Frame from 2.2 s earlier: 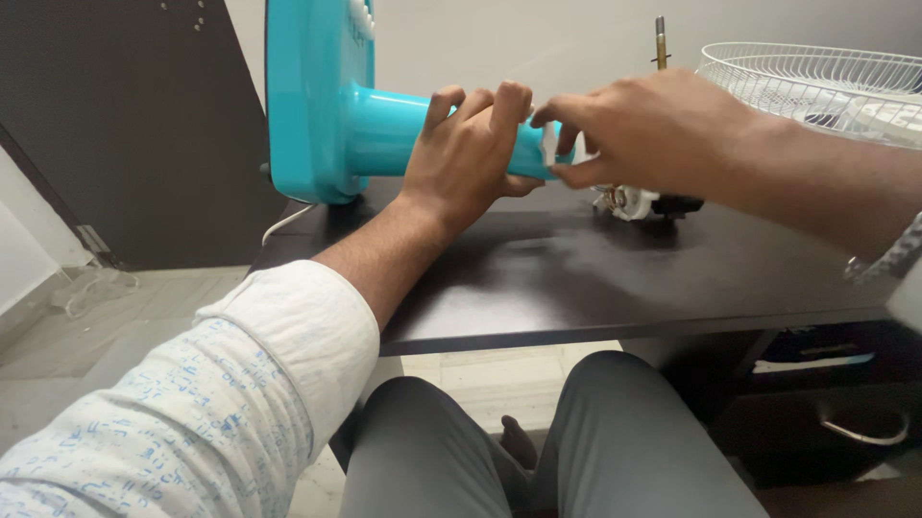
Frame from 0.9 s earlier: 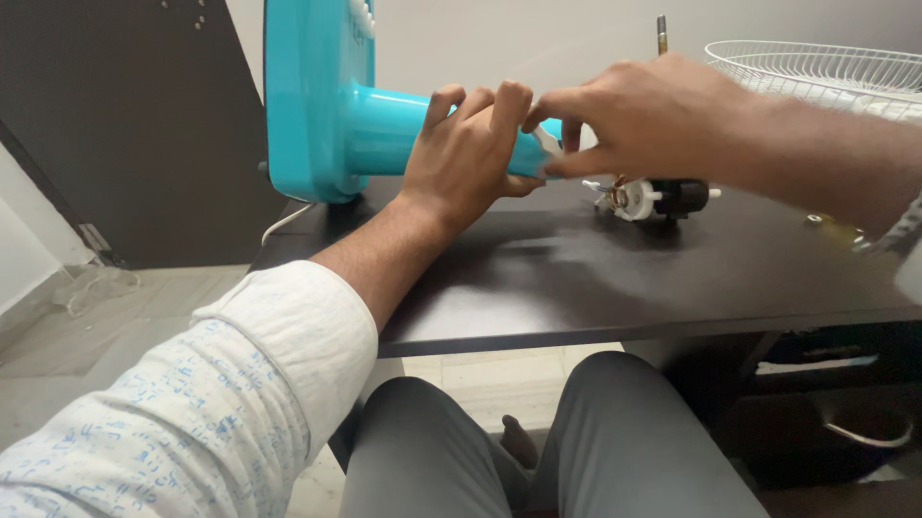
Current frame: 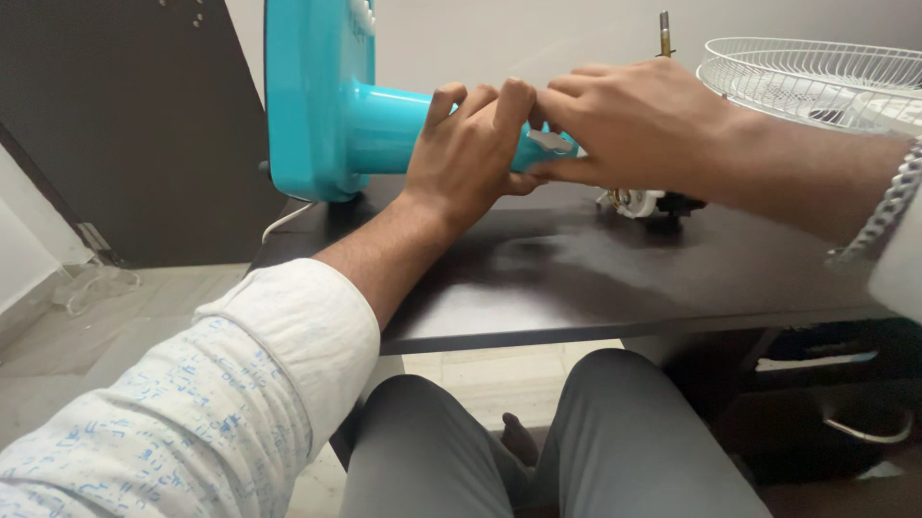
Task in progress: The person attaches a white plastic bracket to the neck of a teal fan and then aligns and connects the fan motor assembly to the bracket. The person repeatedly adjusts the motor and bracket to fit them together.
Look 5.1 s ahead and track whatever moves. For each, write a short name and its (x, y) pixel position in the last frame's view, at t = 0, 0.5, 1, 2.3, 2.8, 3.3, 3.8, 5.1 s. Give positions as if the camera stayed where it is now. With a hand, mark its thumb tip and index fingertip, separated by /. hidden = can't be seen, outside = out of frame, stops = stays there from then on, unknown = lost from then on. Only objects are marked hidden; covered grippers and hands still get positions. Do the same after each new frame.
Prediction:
teal fan stand: (353, 125) (349, 125) (350, 124) (344, 136) (340, 129) (322, 134) (321, 132) (335, 132)
metal fan motor assembly: (660, 200) (660, 200) (660, 200) (660, 200) (669, 129) stops
white plastic wing knob: (550, 141) (543, 138) (543, 138) (551, 156) (551, 156) (551, 156) (551, 156) (534, 170)
left hand: (542, 175)/(523, 109) (536, 178)/(519, 108) (536, 178)/(519, 107) (526, 169)/(520, 112) (525, 195)/(528, 111) (526, 179)/(515, 118) (529, 179)/(514, 119) (517, 194)/(541, 158)
right hand: (541, 173)/(556, 121) (619, 137)/(522, 156) (600, 133)/(533, 151) (665, 100)/(727, 11) (651, 170)/(668, 119) (639, 192)/(686, 110) (638, 195)/(695, 102) (637, 181)/(695, 73)

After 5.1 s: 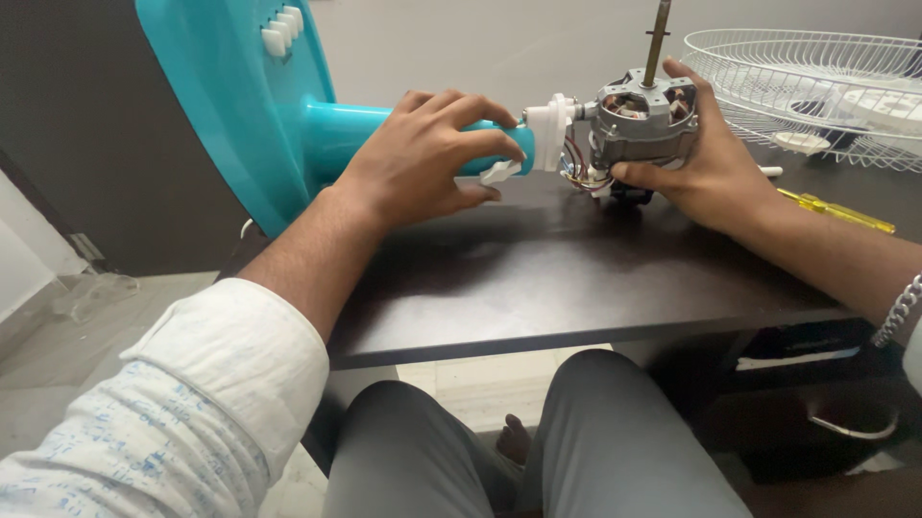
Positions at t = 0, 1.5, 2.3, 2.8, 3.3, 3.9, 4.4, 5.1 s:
teal fan stand: (303, 140) (307, 128) (323, 133) (348, 112) (349, 113) (326, 98) (321, 130) (314, 128)
white plastic wing knob: (500, 173) (498, 168) (498, 168) (513, 124) (523, 127) (518, 138) stops
left hand: (493, 195)/(514, 158) (474, 157)/(524, 167) (488, 194)/(463, 155) (516, 164)/(524, 109) (524, 146)/(538, 115) (508, 192)/(542, 106) (502, 180)/(482, 111) (530, 145)/(489, 131)
right hand: (616, 176)/(670, 63) (619, 175)/(662, 87) (629, 144)/(658, 68) (668, 96)/(669, 91) (687, 78)/(642, 118) (688, 85)/(648, 114) (694, 83)/(654, 111) (687, 86)/(660, 103)

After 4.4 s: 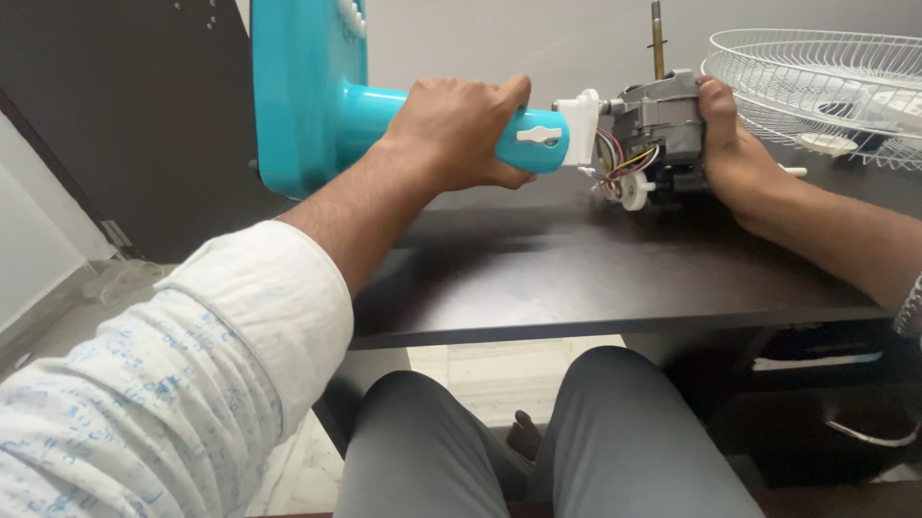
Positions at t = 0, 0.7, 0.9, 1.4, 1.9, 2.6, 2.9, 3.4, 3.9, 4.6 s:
teal fan stand: (346, 122) (340, 120) (342, 124) (336, 120) (333, 127) (336, 142) (341, 142) (337, 127) (320, 110) (314, 87)
metal fan motor assembly: (661, 132) (661, 132) (659, 134) (657, 134) (653, 141) (657, 139) (662, 139) (661, 139) (650, 142) (635, 154)
white plastic wing knob: (539, 135) (537, 136) (541, 135) hidden hidden (532, 167) (532, 167) (519, 169) (508, 164) hidden
left hand: (521, 176)/(504, 108) (551, 142)/(510, 127) (553, 139)/(511, 142) (553, 122)/(510, 148) (546, 125)/(512, 150) (552, 162)/(536, 170) (498, 135)/(534, 191) (490, 89)/(507, 135) (499, 78)/(502, 117) (514, 87)/(504, 100)
right hand: (719, 86)/(675, 114) (711, 88)/(682, 106) (712, 91)/(670, 110) (712, 92)/(665, 112) (711, 101)/(689, 89) (704, 112)/(707, 72) (706, 124)/(718, 73) (669, 163)/(711, 75) (648, 201)/(672, 88) (695, 210)/(677, 115)

